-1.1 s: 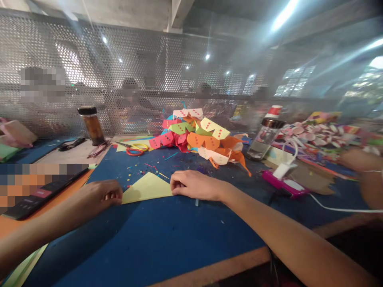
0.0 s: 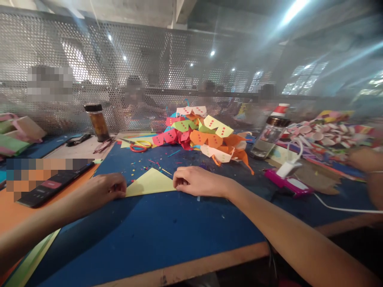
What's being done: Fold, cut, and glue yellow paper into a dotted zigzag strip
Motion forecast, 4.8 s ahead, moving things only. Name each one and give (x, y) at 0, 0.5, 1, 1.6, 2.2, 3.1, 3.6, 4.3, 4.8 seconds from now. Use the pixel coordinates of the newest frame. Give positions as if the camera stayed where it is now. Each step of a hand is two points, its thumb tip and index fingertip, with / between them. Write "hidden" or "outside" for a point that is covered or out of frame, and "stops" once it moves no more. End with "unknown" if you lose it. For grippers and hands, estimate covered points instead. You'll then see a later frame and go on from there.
left hand: (123, 191)/(121, 195) (120, 190)/(121, 196) (127, 190)/(125, 196) (126, 192)/(134, 196) (132, 193)/(141, 193) (131, 196)/(145, 198) (131, 197)/(148, 198) (137, 198)/(147, 198) (136, 198)/(149, 198)
right hand: (180, 187)/(178, 190) (177, 191)/(178, 190) (175, 188)/(178, 189) (169, 189)/(166, 190) (168, 188)/(163, 190) (165, 191)/(162, 193) (166, 191)/(158, 194) stops

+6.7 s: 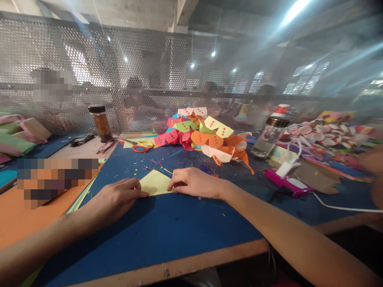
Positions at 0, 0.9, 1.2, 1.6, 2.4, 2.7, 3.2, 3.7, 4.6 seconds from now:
yellow folded paper sheet: (154, 183) (154, 183) (153, 183) (150, 182) (155, 185) (154, 185) (154, 185) (154, 186) (153, 156)
left hand: (137, 194)/(149, 197) (137, 194)/(151, 196) (134, 196)/(158, 194) (136, 196)/(157, 194) (126, 202)/(143, 202) (111, 206)/(125, 203) (102, 210)/(119, 206) (103, 210)/(120, 207) (157, 172)/(159, 173)
right hand: (175, 190)/(169, 192) (169, 189)/(167, 192) (165, 191)/(164, 191) (163, 191)/(162, 192) (187, 188)/(186, 191) (188, 187)/(185, 191) (192, 187)/(191, 191) (179, 182)/(180, 185) (166, 178)/(168, 181)

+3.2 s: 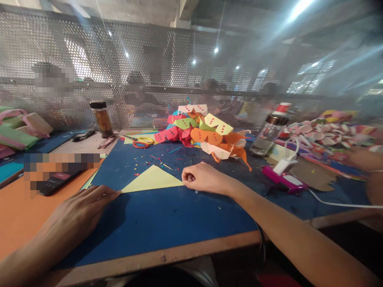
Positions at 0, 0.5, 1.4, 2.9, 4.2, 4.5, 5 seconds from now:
yellow folded paper sheet: (154, 179) (154, 180) (153, 151) (160, 185) (159, 204) (159, 205) (155, 208)
left hand: (104, 201)/(120, 198) (105, 201)/(121, 199) (156, 166)/(159, 167) (148, 179)/(146, 184) (146, 187)/(154, 190) (147, 190)/(156, 194) (148, 192)/(155, 196)
right hand: (190, 182)/(189, 186) (178, 177)/(178, 180) (166, 172)/(167, 175) (170, 165)/(176, 176) (164, 184)/(167, 187) (163, 186)/(166, 188) (161, 233)/(159, 208)

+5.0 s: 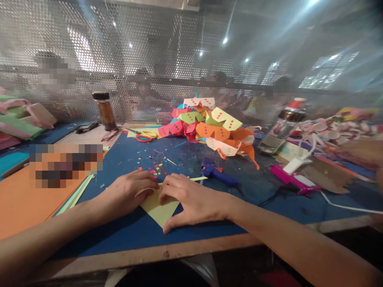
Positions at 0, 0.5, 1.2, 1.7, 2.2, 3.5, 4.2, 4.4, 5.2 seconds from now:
yellow folded paper sheet: (159, 203) (158, 196) (158, 193) stops
left hand: (151, 187)/(158, 191) (155, 209)/(159, 198) (153, 190)/(155, 195) (152, 199)/(162, 192) (154, 202)/(165, 198) (151, 206)/(166, 195) (149, 203)/(163, 200) (149, 203)/(162, 199) (154, 198)/(158, 201)
right hand: (165, 229)/(162, 204) (160, 207)/(162, 196) (162, 190)/(171, 194) (160, 192)/(170, 191) (164, 206)/(164, 195) (164, 203)/(162, 195) (163, 201)/(163, 195) (161, 197)/(164, 194) (163, 202)/(164, 192)

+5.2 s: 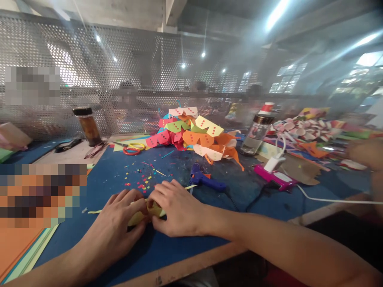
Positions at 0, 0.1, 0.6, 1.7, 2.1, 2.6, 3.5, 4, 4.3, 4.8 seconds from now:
yellow folded paper sheet: (148, 210) (149, 209) (150, 210) (149, 213) (148, 213) (149, 211) (147, 214) (134, 192) (137, 200) (137, 207)
left hand: (142, 215)/(147, 218) (142, 215)/(147, 219) (144, 215)/(146, 217) (131, 219)/(145, 215) (128, 220)/(145, 216) (124, 224)/(146, 217) (142, 207)/(146, 197) (137, 189)/(127, 193) (141, 194)/(133, 196) (142, 197)/(133, 206)
right hand: (152, 219)/(153, 207) (152, 219)/(153, 207) (153, 219)/(154, 205) (169, 215)/(155, 209) (172, 214)/(155, 210) (160, 192)/(159, 197) (154, 195)/(158, 197) (160, 177)/(164, 174) (151, 189)/(156, 196) (151, 191)/(161, 197)

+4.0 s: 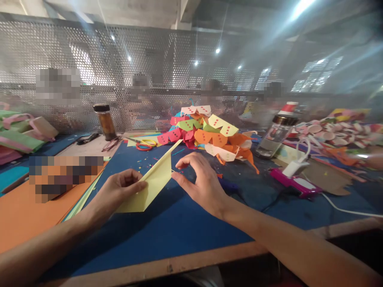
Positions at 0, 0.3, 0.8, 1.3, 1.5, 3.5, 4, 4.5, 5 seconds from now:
yellow folded paper sheet: (148, 185) (151, 193) (150, 199) (151, 198) (151, 199) (128, 181) (131, 182) (132, 182) (126, 177)
blue hot glue gun: (226, 184) (226, 184) (226, 184) (226, 184) (226, 184) (219, 181) (229, 177) (226, 184) (224, 183)
left hand: (151, 182)/(142, 186) (155, 187)/(147, 189) (156, 191)/(147, 198) (155, 190)/(146, 199) (156, 190)/(148, 200) (134, 179)/(128, 187) (134, 180)/(128, 186) (135, 180)/(129, 188) (130, 174)/(125, 182)
right hand: (173, 173)/(177, 170) (164, 184)/(168, 191) (164, 186)/(173, 192) (165, 184)/(177, 193) (166, 185)/(177, 193) (224, 184)/(227, 181) (236, 182)/(237, 179) (232, 188)/(231, 184) (177, 152)/(176, 156)

